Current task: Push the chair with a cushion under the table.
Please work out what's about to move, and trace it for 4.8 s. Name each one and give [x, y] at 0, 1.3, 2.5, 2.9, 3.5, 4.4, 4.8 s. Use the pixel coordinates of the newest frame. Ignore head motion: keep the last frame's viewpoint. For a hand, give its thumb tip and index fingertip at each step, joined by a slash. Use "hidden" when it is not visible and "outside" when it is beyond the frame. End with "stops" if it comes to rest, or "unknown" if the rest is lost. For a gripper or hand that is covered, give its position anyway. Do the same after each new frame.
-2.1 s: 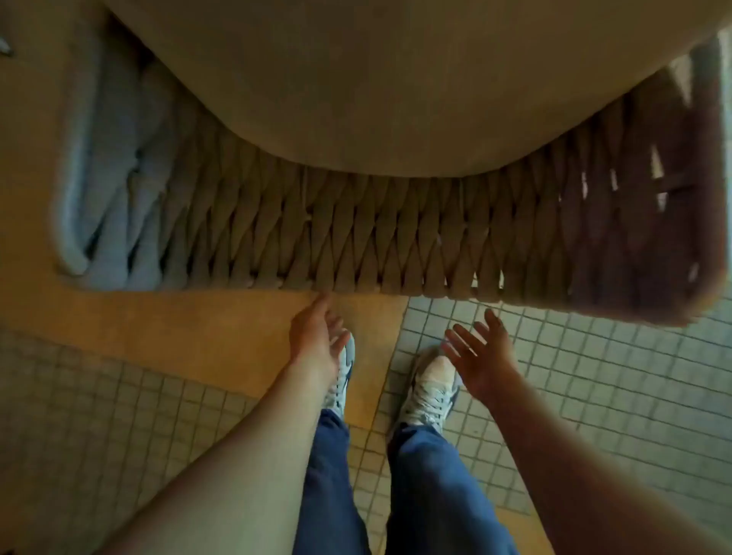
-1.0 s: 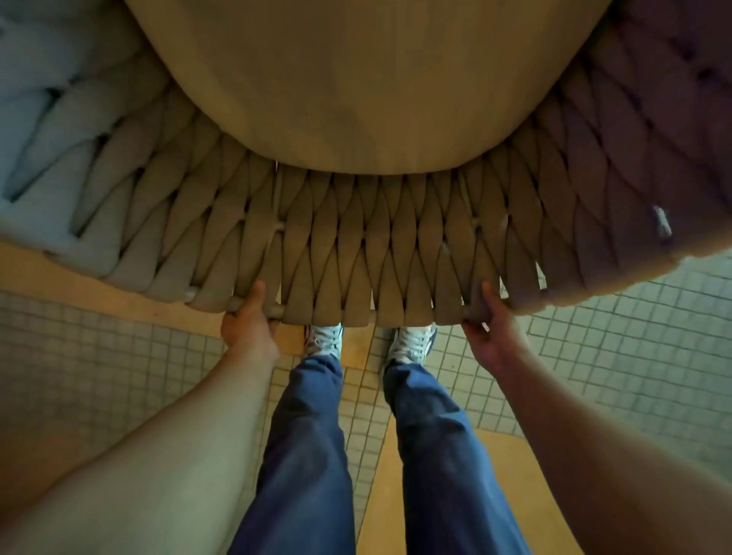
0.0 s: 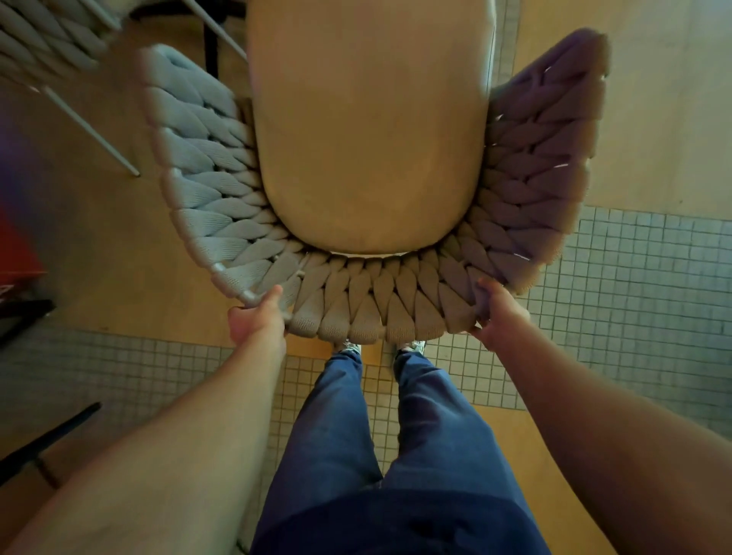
woven chair with cushion: [372, 183] [369, 173] [353, 157] [329, 141] [319, 104] [312, 93] [315, 102]
left hand: [279, 283]/[260, 303] [206, 148]/[158, 141] [197, 160]/[179, 179] [173, 161]/[161, 188] [165, 123]/[155, 152] [150, 97]/[142, 128] [151, 102]/[143, 132]
right hand: [471, 277]/[484, 292] [531, 151]/[577, 114] [511, 59]/[536, 45] [461, 2]/outside outside outside outside

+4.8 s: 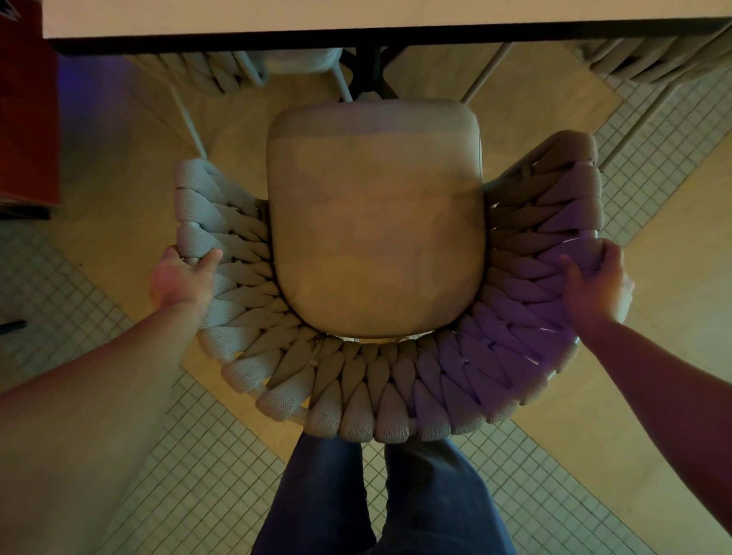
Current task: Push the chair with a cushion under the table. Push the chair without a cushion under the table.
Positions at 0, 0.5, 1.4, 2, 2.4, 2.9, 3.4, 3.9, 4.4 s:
woven chair with cushion: [380, 269] [377, 272] [377, 273] [685, 92] stops
woven chair with bare slatted seat: [640, 59] [640, 59] [640, 59] [640, 59] [640, 59] [640, 59] [640, 59] [640, 59] outside
left hand: [220, 248]/[196, 260] [217, 250]/[192, 260] [229, 254]/[183, 252] [501, 321]/[487, 303] [661, 331]/[617, 330] outside outside outside outside
right hand: [565, 257]/[590, 247] [563, 263]/[589, 254] [580, 279]/[596, 278] [632, 374]/[622, 366] outside outside outside outside outside

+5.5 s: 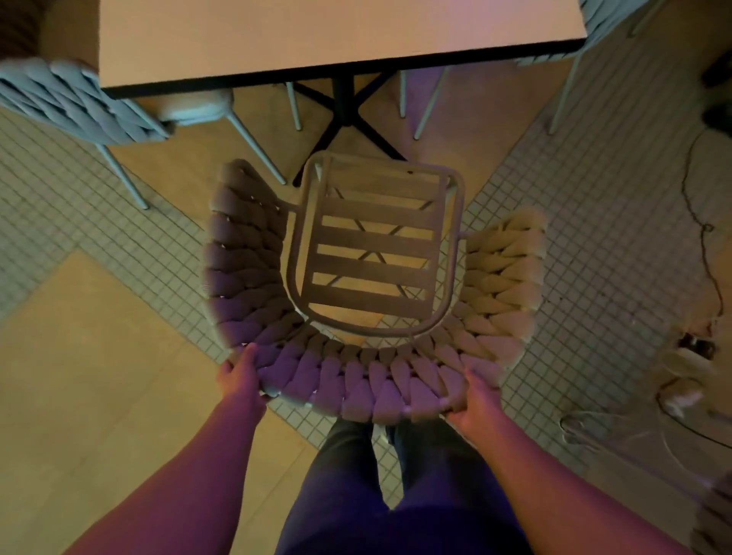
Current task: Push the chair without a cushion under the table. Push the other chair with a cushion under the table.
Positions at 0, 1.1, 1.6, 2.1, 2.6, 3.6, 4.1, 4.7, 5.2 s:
woven chair with bare slatted seat: [372, 286] [359, 256] [365, 259] [372, 257] [371, 256] [315, 245] stops
left hand: [258, 344]/[252, 352] [272, 323]/[265, 334] [280, 327]/[272, 339] [286, 330]/[280, 340] [288, 331]/[281, 342] [529, 247]/[524, 251] [659, 130]/[647, 145] outside/[709, 7] outside
right hand: [461, 365]/[464, 371] [486, 284]/[490, 299] [494, 289]/[497, 304] [502, 293]/[507, 307] [501, 291]/[502, 304] [627, 292]/[600, 302] outside outside outside

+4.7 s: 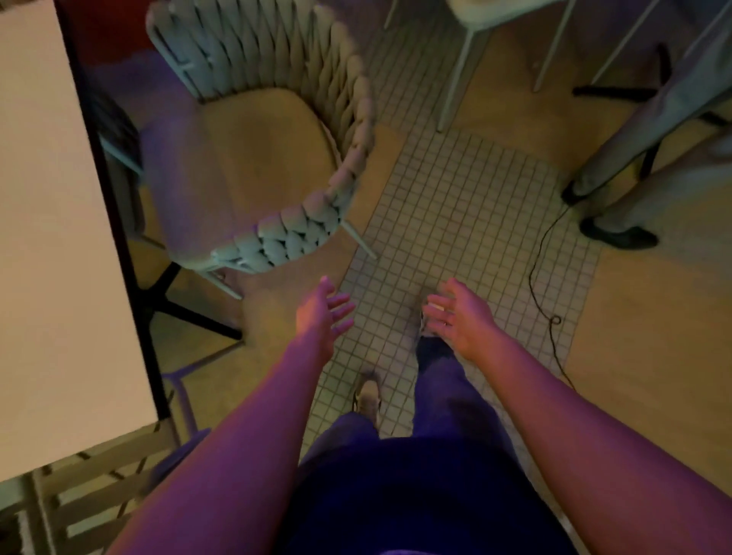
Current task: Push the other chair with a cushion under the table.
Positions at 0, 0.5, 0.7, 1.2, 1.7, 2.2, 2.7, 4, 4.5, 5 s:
woven chair with cushion: [263, 160] [263, 160] [263, 160] [278, 175] [283, 175] [285, 175] [294, 191] [293, 220] [294, 218] [295, 214]
left hand: [329, 281]/[338, 289] [343, 105]/[358, 115] [317, 68]/[331, 79] [289, 156]/[283, 177] [329, 173]/[342, 198] [330, 179]/[328, 193] [340, 205]/[337, 225] [345, 243]/[341, 259] [344, 243]/[343, 261] [348, 239]/[348, 257]
right hand: [447, 281]/[440, 288] [440, 72]/[434, 94] [408, 21]/[406, 45] outside outside [264, 9]/outside [278, 28]/[271, 18] [266, 61]/[260, 50] [269, 59]/[265, 50] [275, 55]/[272, 47]

